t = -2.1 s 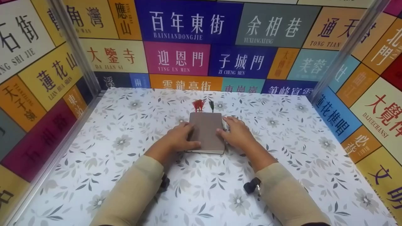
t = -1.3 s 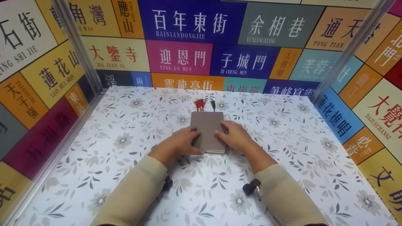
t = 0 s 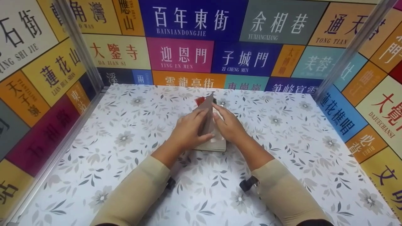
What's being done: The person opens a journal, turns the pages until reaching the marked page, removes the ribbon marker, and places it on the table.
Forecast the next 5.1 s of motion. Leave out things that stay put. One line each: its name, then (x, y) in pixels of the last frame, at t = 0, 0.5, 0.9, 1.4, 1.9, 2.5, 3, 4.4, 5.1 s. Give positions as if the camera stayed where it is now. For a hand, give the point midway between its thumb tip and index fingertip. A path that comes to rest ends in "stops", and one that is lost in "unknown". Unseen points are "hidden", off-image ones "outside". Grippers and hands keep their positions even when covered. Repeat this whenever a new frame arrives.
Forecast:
gray-brown journal: (209, 127) (207, 128) (205, 127) (201, 126) (197, 126) (193, 128) stops
left hand: (215, 120) (209, 111) (200, 109) (187, 108) (182, 112) (181, 122) (185, 127) (189, 132) (189, 132)
right hand: (217, 105) (214, 108) (214, 116) (216, 125) (215, 130) (215, 131) (215, 131) (215, 131) (217, 138)

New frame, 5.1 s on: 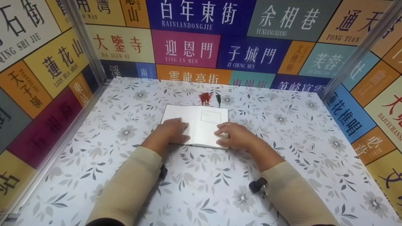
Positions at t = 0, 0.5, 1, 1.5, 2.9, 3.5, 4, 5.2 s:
right hand: (221, 135) (224, 141) (225, 136) (223, 133) (220, 125) (220, 134) (221, 138) (222, 137)

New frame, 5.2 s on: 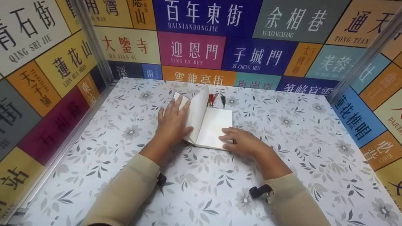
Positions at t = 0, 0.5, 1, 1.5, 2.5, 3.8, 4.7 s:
right hand: (226, 139) (226, 139) (225, 139) (225, 139) (225, 142) (228, 134) (224, 126)

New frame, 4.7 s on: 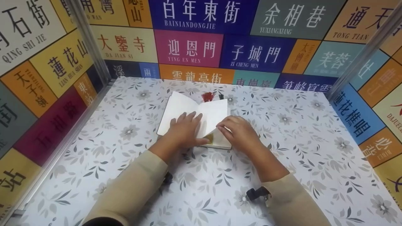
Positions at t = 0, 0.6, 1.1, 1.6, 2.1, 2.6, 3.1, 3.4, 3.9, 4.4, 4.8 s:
yellow bookmark with tassel: (209, 138) (209, 138) (209, 138) (209, 138) (209, 138) (209, 138) (209, 138) (209, 138) (193, 126) (194, 126) (205, 128)
left hand: (209, 125) (206, 119) (201, 113) (201, 112) (199, 114) (197, 121) (195, 126) stops
right hand: (222, 125) (222, 120) (222, 128) (224, 134) (223, 135) unknown

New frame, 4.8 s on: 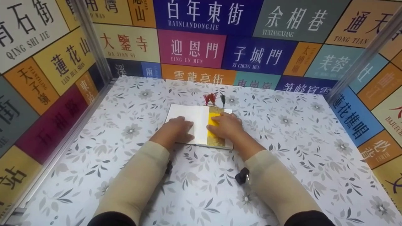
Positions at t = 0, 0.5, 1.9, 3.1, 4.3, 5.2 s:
yellow bookmark with tassel: (216, 126) (226, 126) (250, 126) (256, 131) stops
right hand: (214, 120) (227, 117) (263, 114) (257, 114) (224, 137) (230, 135)

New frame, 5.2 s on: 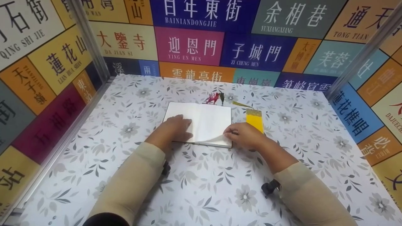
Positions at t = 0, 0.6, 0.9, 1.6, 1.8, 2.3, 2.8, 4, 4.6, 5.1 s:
dark blue bookmark with tassel: hidden (209, 132) (209, 132) (209, 132) (209, 132) (209, 132) (209, 132) (204, 123) (206, 123) (216, 125)
left hand: (195, 125) (200, 127) (206, 128) (209, 116) (207, 114) (203, 110) (200, 113) (196, 127) stops
right hand: (228, 133) (222, 122) (219, 117) (213, 114) (213, 113) (215, 113) (212, 116) (204, 116) (204, 118) (214, 120)

